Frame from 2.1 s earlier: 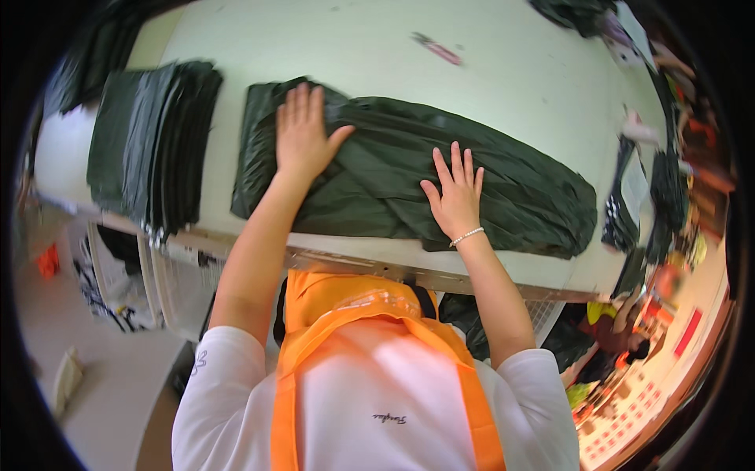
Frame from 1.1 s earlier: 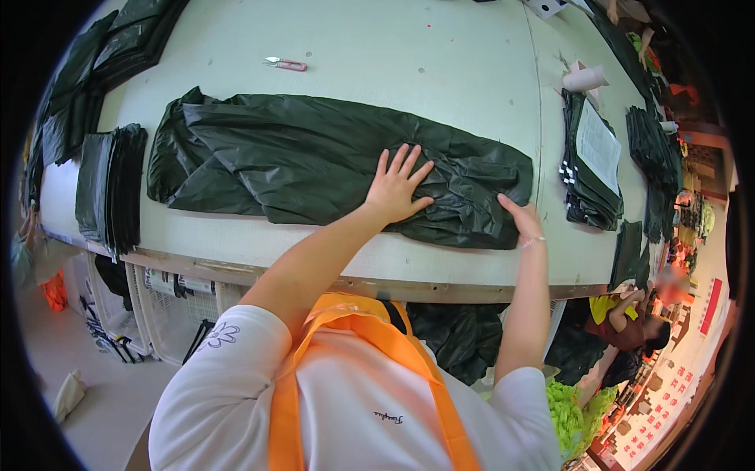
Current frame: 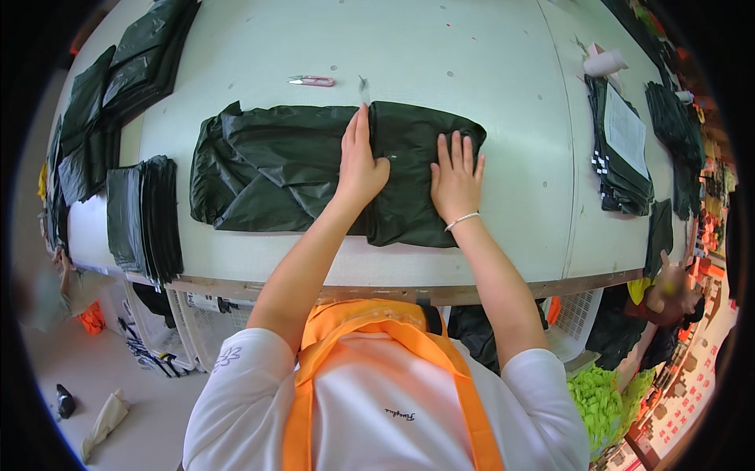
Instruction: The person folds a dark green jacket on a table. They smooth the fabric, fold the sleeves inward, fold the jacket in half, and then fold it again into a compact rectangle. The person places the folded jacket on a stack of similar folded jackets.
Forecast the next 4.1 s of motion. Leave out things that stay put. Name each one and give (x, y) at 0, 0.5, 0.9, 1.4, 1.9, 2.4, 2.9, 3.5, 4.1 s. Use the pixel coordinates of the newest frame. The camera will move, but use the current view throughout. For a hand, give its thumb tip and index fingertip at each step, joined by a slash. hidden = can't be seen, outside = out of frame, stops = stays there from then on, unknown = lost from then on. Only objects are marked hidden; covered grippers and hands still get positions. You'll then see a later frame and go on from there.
dark green jacket: (330, 171) (325, 172) (314, 159) (327, 162) (361, 178) (361, 178) (361, 178) (361, 178) (298, 179)
folded dark green trousers: (84, 167) (84, 167) (84, 167) (84, 167) (72, 180) (74, 179) (123, 156) (363, 182) (366, 168)
left hand: (383, 156)/(366, 109) (385, 181)/(368, 137) (377, 169)/(354, 128) (374, 215)/(363, 152) (96, 176)/(84, 175) (89, 192)/(89, 174) (160, 227)/(176, 228) (288, 170)/(317, 180) (243, 137)/(228, 117)
right hand: (435, 164)/(443, 137) (418, 150)/(428, 124) (385, 191)/(390, 152) (393, 204)/(393, 163) (283, 118)/(288, 104) (147, 174)/(149, 173) (146, 150)/(143, 149) (453, 162)/(449, 168) (383, 180)/(382, 144)

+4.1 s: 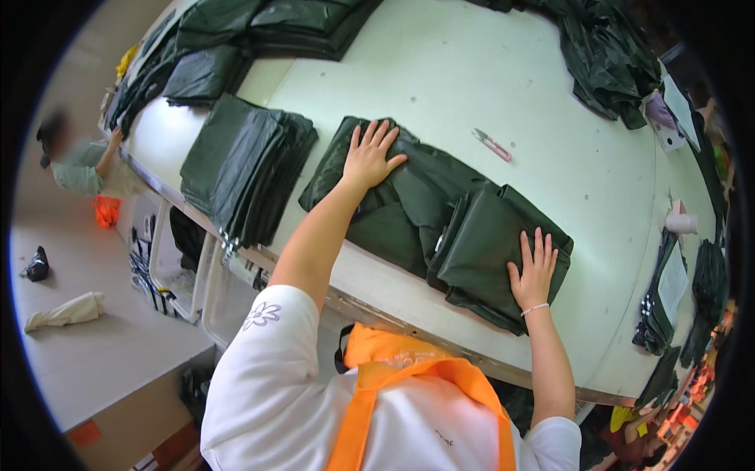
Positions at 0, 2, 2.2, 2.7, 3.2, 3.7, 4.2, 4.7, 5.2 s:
dark green jacket: (407, 212) (497, 236) (467, 272) (461, 274) (471, 275) (468, 273) stops
left hand: (404, 156)/(397, 127) (480, 307)/(491, 306) (433, 333)/(447, 311) (475, 322)/(485, 291) (456, 333)/(408, 289) (456, 334)/(412, 289) (458, 334)/(413, 291) (457, 332)/(406, 291) (445, 320)/(408, 299)
right hand: (509, 264)/(523, 236) (552, 268)/(558, 267) (509, 335)/(522, 330) (492, 293)/(518, 269) (525, 317)/(551, 305) (520, 301)/(531, 304) (507, 314)/(518, 302) (513, 323)/(518, 297) (501, 314)/(540, 302)

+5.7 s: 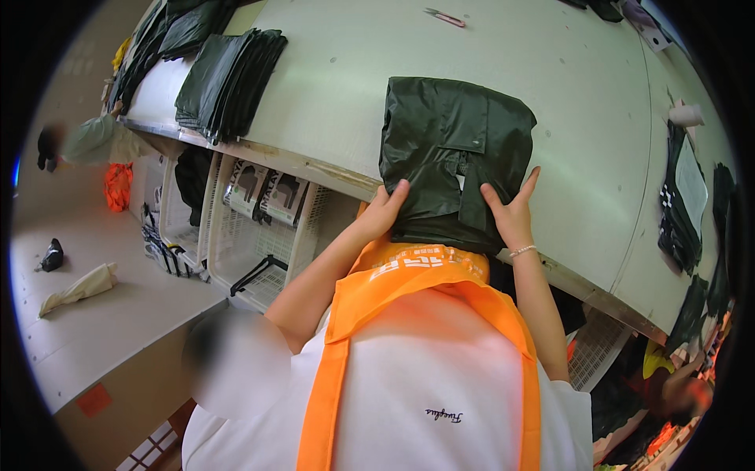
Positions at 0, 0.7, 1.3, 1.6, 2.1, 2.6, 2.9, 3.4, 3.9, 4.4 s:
dark green jacket: (455, 159) (390, 78) (371, 82) (406, 79) (486, 179) (360, 162) (386, 119) (409, 138) (414, 159) (416, 158)
dark green zip pouch: (218, 80) (218, 80) (214, 82) (256, 71) (376, 88) (356, 66) (391, 47) (357, 57) (332, 73) (458, 81)
left hand: (407, 185)/(394, 178) (401, 134)/(396, 122) (248, 103)/(235, 82) (293, 101)/(295, 83) (387, 126)/(388, 116) (348, 106)/(353, 105) (330, 116)/(336, 95) (370, 161)/(364, 161) (418, 90)/(397, 77) (338, 134)/(343, 73)
right hand: (483, 186)/(535, 167) (359, 119)/(402, 88) (373, 130)/(385, 89) (395, 105)/(421, 81) (463, 205)/(496, 197) (365, 199)/(388, 170) (376, 141)/(407, 143) (400, 141)/(420, 136) (388, 148)/(405, 141) (450, 97)/(455, 93)

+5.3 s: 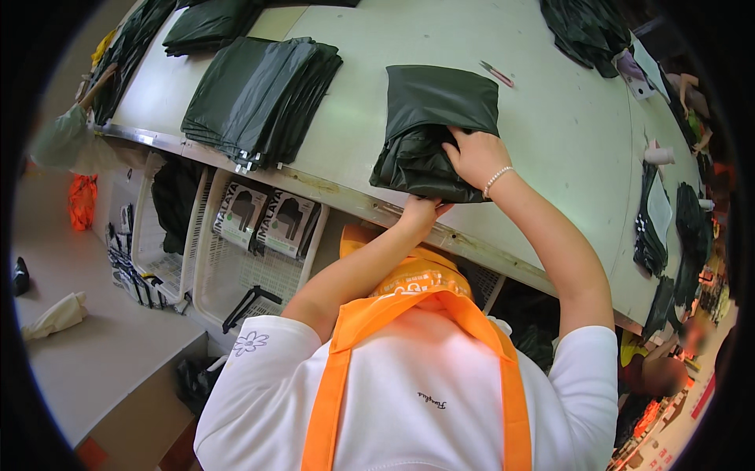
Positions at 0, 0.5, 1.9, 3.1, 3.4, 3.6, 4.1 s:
dark green jacket: (425, 165) (437, 138) (494, 132) (506, 172) (512, 164) (509, 156) (526, 185)
dark green zip pouch: (441, 104) (433, 83) (455, 86) (480, 128) (484, 139) (484, 139) (487, 148)
left hand: (440, 196)/(439, 178) (434, 173)/(438, 165) (471, 145)/(511, 126) (492, 180)/(512, 178) (501, 174)/(520, 170) (499, 177)/(515, 168) (488, 209)/(521, 191)
right hand: (448, 146)/(452, 130) (458, 203)/(453, 193) (481, 168)/(486, 154) (443, 217)/(446, 213) (460, 218)/(459, 218) (467, 217)/(464, 217) (490, 225)/(491, 229)

